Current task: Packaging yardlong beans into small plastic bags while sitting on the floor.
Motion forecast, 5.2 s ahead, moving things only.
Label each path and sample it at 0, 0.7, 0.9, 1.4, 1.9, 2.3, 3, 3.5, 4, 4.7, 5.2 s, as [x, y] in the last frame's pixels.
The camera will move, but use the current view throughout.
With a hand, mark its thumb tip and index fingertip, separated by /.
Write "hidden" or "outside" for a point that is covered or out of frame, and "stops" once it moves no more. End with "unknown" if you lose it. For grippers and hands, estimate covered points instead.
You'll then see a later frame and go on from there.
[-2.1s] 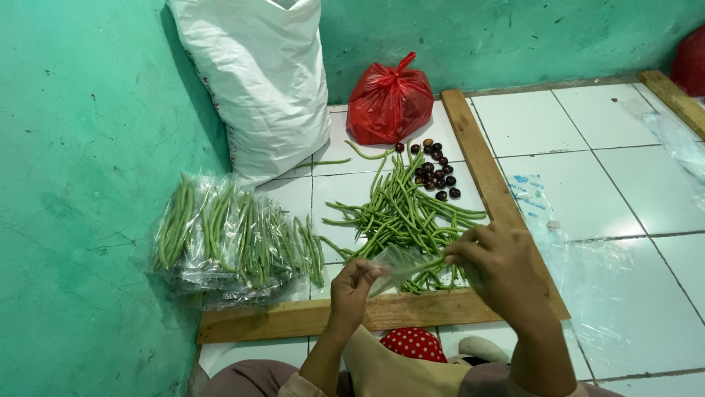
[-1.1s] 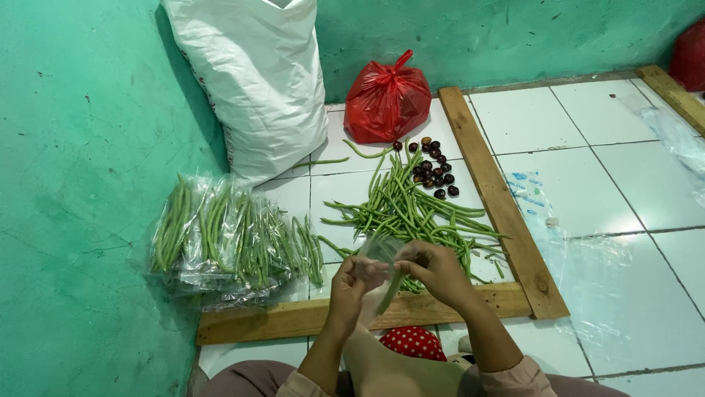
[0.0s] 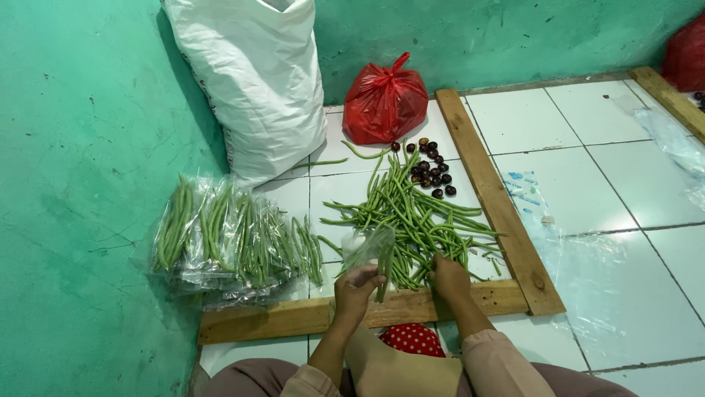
small clear plastic bag: [371, 259] [371, 256] [374, 255] [377, 259] [375, 271] [386, 278] [383, 269] [379, 253] [369, 251] stops
green yardlong bean: [425, 248] [420, 237] [423, 224] [467, 202] [431, 243] [407, 259] [395, 275] [389, 268] [381, 262] hidden hidden
green yardlong bean: hidden hidden hidden hidden hidden hidden hidden hidden [409, 254] [410, 228] [449, 199]
left hand: [383, 278]/[379, 268] [383, 273]/[378, 263] [386, 275]/[381, 266] [385, 279]/[385, 270] [381, 292]/[382, 281] [394, 293]/[388, 270] [389, 284]/[387, 268] [382, 279]/[381, 266] [374, 273]/[374, 263] stops
right hand: [428, 275]/[436, 265] [429, 238]/[429, 234] [431, 217]/[432, 215] [531, 166]/[533, 163] [484, 201]/[482, 197] [426, 227]/[426, 230] [411, 251]/[404, 246] [431, 243]/[429, 238] [409, 286]/[414, 283] [420, 251]/[418, 250] [467, 202]/[469, 195]

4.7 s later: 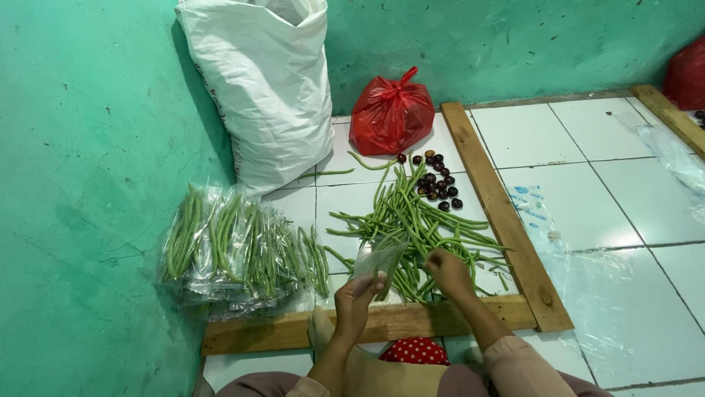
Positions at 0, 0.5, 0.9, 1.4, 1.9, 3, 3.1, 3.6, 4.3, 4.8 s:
small clear plastic bag: [378, 262] [379, 263] [384, 264] [391, 267] [391, 267] [388, 268] [390, 269] [383, 265] [373, 261] [370, 257]
green yardlong bean: [418, 239] [460, 212] [487, 218] [441, 238] [403, 278] [396, 285] [396, 286] [394, 279] hidden hidden
green yardlong bean: hidden hidden hidden hidden hidden hidden hidden hidden [414, 273] [411, 259]
right hand: [428, 262]/[425, 262] [478, 215]/[480, 208] [530, 202]/[527, 204] [475, 220]/[470, 220] [413, 255]/[414, 245] [407, 269]/[406, 249] [412, 261]/[414, 254] [415, 247]/[414, 233] [414, 296]/[421, 292] [421, 260]/[423, 262]

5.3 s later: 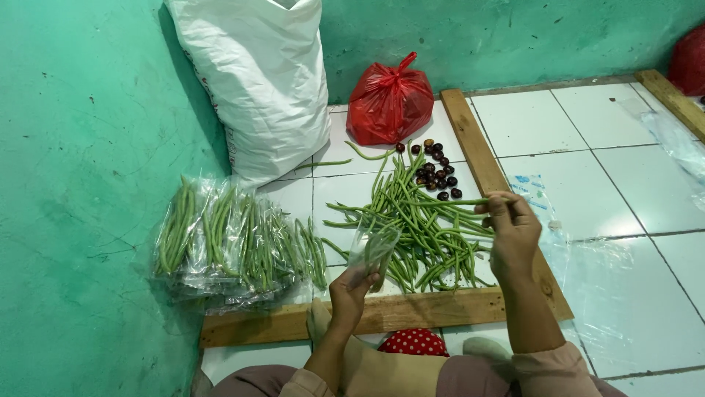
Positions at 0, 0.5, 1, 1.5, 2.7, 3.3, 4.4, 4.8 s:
small clear plastic bag: [372, 248] [380, 253] [395, 261] [401, 271] [392, 269] [361, 275] [306, 247] [309, 251]
green yardlong bean: [452, 203] [457, 222] [428, 238] [414, 263] [403, 277] hidden hidden hidden
left hand: [376, 277]/[374, 265] [379, 278]/[378, 272] [386, 287]/[386, 263] [393, 290]/[395, 275] [391, 290]/[393, 278] [351, 293]/[341, 268] [327, 293]/[307, 269] [340, 300]/[314, 279]
right hand: [493, 198]/[488, 196] [526, 198]/[512, 199] [460, 215]/[454, 215] [429, 232]/[432, 230] [414, 246]/[417, 247] [352, 276]/[352, 276] [310, 244]/[307, 219] [308, 256]/[309, 236]

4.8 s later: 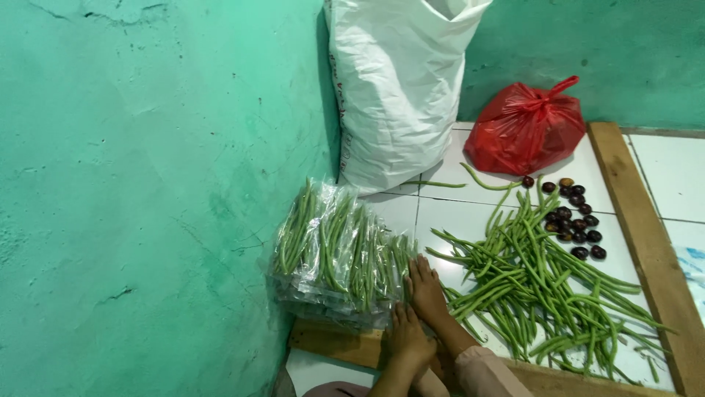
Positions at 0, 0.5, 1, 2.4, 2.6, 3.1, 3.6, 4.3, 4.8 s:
small clear plastic bag: hidden hidden hidden outside outside outside [583, 350] [510, 320] [509, 353]
left hand: [435, 337]/[408, 305] [441, 342]/[438, 312] outside/[572, 388] outside outside [691, 341]/[692, 336] [516, 309]/[523, 295] [452, 309]/[455, 308] [504, 357]/[508, 353]
right hand: [405, 278]/[410, 258] [522, 311]/[516, 284] outside outside outside outside [675, 365]/[670, 378] [566, 347]/[564, 319] [516, 344]/[513, 337]

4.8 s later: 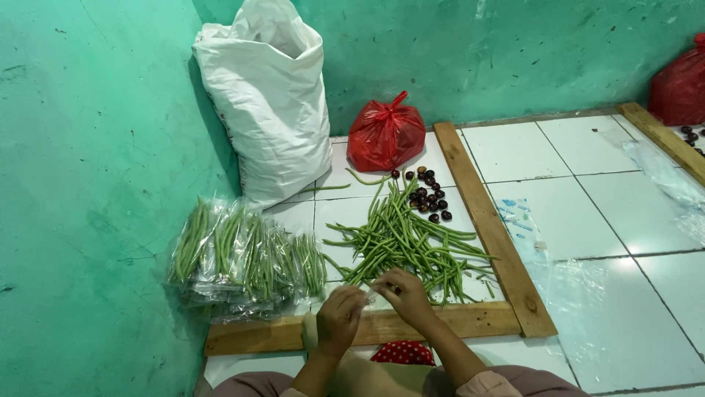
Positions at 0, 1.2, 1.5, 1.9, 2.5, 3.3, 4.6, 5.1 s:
green yardlong bean: hidden hidden hidden hidden hidden [409, 250] [429, 238] [421, 242]
left hand: [362, 298]/[365, 294] [346, 296]/[345, 288] [349, 299]/[354, 284] [354, 299]/[360, 287] [372, 309]/[359, 277] [366, 289]/[361, 276] [366, 289]/[363, 275] [370, 291]/[370, 276]
right hand: [375, 288]/[372, 284] [367, 288]/[363, 275] [376, 289]/[370, 274] [375, 287]/[362, 283] [380, 301]/[368, 294] [416, 254]/[415, 250] [453, 227]/[450, 228] [448, 228]/[444, 229]

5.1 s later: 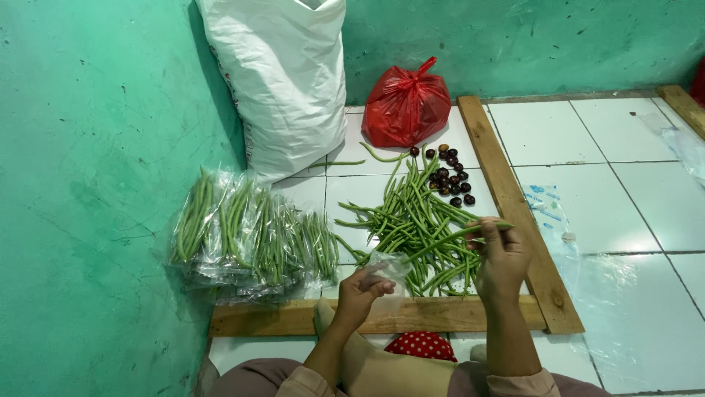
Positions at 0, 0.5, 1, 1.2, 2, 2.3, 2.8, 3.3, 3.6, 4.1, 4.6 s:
small clear plastic bag: [387, 283] [396, 294] [387, 289] [390, 289] [405, 276] [382, 266] [377, 263] [380, 264] [384, 262] [400, 271] [399, 273]
green yardlong bean: [454, 236] [395, 288] [386, 306] [392, 313] [403, 287] [382, 296] [380, 291] [378, 288] [377, 288] hidden hidden
green yardlong bean: hidden hidden hidden hidden hidden hidden [429, 239] [450, 214] [455, 232] [451, 244] [402, 279]
left hand: [389, 284]/[388, 266] [390, 281]/[397, 277] [378, 272]/[386, 265] [398, 296]/[392, 262] [394, 302]/[396, 275] [387, 281]/[384, 264] [380, 276]/[378, 263] [385, 279]/[383, 268] [387, 279]/[384, 266] [394, 287]/[393, 277] [389, 277]/[402, 278]
right hand: [487, 222]/[481, 222] [422, 246]/[419, 244] [396, 286]/[393, 266] [402, 274]/[400, 266] [434, 236]/[429, 233] [450, 251]/[453, 246] [439, 258]/[436, 251] [480, 222]/[479, 216] [510, 216]/[510, 215] [499, 221]/[497, 221] [429, 244]/[431, 242]

